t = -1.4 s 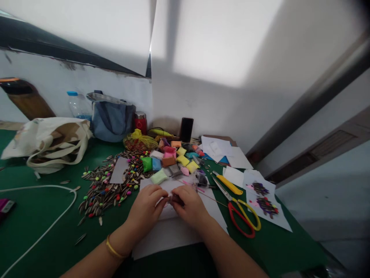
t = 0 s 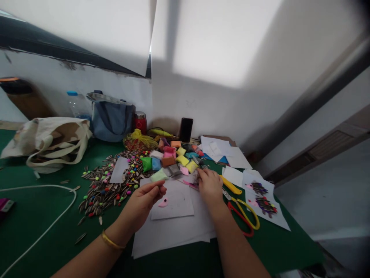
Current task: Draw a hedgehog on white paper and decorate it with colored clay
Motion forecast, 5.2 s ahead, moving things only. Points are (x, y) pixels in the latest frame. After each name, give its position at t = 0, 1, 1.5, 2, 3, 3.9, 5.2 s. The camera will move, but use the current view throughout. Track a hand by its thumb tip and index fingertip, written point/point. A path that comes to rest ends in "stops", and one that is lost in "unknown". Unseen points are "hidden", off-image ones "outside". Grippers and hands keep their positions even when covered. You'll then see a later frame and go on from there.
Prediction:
small dark clay bit: (164, 183) (168, 193) (170, 198) (170, 200) (170, 200) hidden hidden
left hand: (159, 187)/(162, 182) (169, 198)/(165, 195) (171, 198)/(170, 201) (172, 199)/(170, 203) (170, 200)/(166, 201) (164, 192)/(164, 189) (159, 186)/(160, 194)
right hand: (201, 178)/(198, 170) (168, 203)/(167, 194) (171, 200)/(168, 199) (170, 200)/(168, 200) (172, 199)/(171, 201) (195, 177)/(194, 176) (180, 193)/(175, 190)

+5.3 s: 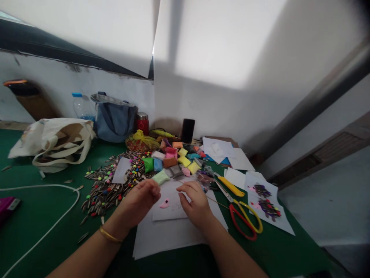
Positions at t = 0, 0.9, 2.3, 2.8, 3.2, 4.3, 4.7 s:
left hand: (151, 182)/(152, 188) (163, 191)/(162, 192) (157, 204)/(163, 203) (157, 204)/(163, 206) (158, 205)/(161, 202) (159, 197)/(161, 190) (158, 196)/(160, 190)
right hand: (182, 193)/(177, 190) (181, 195)/(177, 193) (187, 192)/(183, 189) (187, 192)/(183, 189) (190, 189)/(184, 187) (206, 178)/(204, 171) (210, 178)/(207, 176)

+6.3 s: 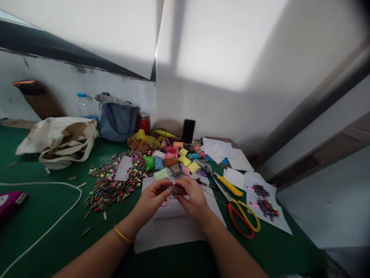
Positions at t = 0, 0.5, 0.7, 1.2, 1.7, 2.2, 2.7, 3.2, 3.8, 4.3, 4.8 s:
clear packet of brown clay: (175, 190) (177, 188) (179, 193) (198, 180) (220, 172) (202, 178) (198, 177) (198, 178) (210, 177) (209, 182) (209, 182)
clear packet of blue clay: hidden hidden hidden hidden (213, 189) (187, 191) (180, 182) (173, 180) (161, 175) (170, 185) (178, 186)
left hand: (172, 191)/(173, 183) (174, 195)/(172, 187) (175, 196)/(178, 186) (168, 189)/(170, 183) (167, 188)/(168, 185) (193, 201)/(191, 186) (187, 189)/(188, 176) (182, 182)/(179, 180) (166, 173)/(165, 171) (168, 176)/(175, 176) (177, 184)/(180, 183)
right hand: (177, 195)/(176, 182) (178, 193)/(177, 183) (176, 196)/(175, 181) (197, 181)/(195, 179) (219, 169)/(220, 167) (207, 175)/(202, 171) (198, 179)/(189, 171) (204, 174)/(195, 170) (210, 179)/(209, 168) (175, 190)/(174, 188) (192, 182)/(189, 178)

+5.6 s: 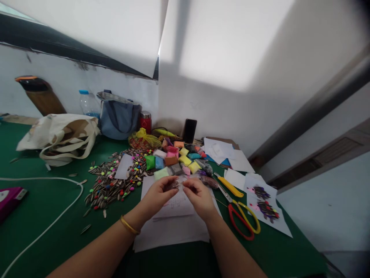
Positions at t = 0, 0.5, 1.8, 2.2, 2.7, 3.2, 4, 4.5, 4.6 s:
left hand: (180, 190)/(179, 178) (182, 196)/(183, 183) (178, 190)/(177, 185) (180, 192)/(175, 191) (176, 187)/(173, 189) (177, 182)/(177, 177) (179, 190)/(178, 187) (178, 190)/(183, 189) (178, 190)/(181, 191)
right hand: (185, 188)/(182, 186) (182, 191)/(180, 187) (183, 190)/(181, 186) (181, 193)/(176, 187) (183, 191)/(176, 187) (185, 188)/(178, 183) (184, 186)/(182, 193) (182, 187)/(177, 187) (181, 188)/(179, 193)

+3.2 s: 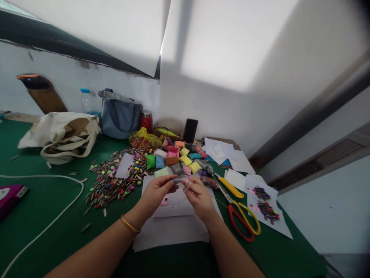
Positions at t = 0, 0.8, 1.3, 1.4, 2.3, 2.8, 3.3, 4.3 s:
clear packet of blue clay: (181, 183) (182, 187) (183, 186) (182, 188) (185, 188) (182, 191) (186, 188) (182, 190)
left hand: (178, 182)/(178, 177) (180, 190)/(178, 186) (179, 190)/(184, 189) (179, 190)/(182, 190) (174, 187)/(176, 187) (179, 191)/(173, 193) (186, 194)/(187, 192) (180, 186)/(175, 191)
right hand: (185, 188)/(179, 182) (185, 186)/(183, 193) (182, 187)/(178, 187) (182, 188)/(180, 193) (185, 188)/(184, 189) (181, 194)/(176, 194) (182, 190)/(179, 187) (179, 192)/(176, 189)

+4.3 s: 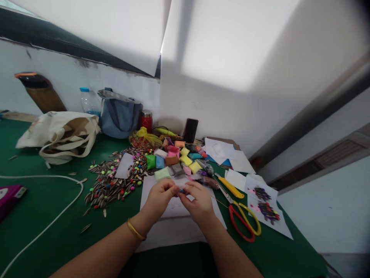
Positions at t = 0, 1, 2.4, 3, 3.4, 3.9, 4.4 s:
left hand: (180, 186)/(175, 192) (175, 186)/(176, 189) (179, 189)/(177, 193) (176, 184)/(175, 189) (180, 187)/(175, 191) (179, 187)/(176, 181) (177, 199)/(177, 200)
right hand: (180, 193)/(177, 190) (186, 184)/(183, 185) (179, 193)/(176, 188) (181, 192)/(184, 188) (182, 195)/(184, 185) (178, 192)/(181, 190) (181, 194)/(180, 197)

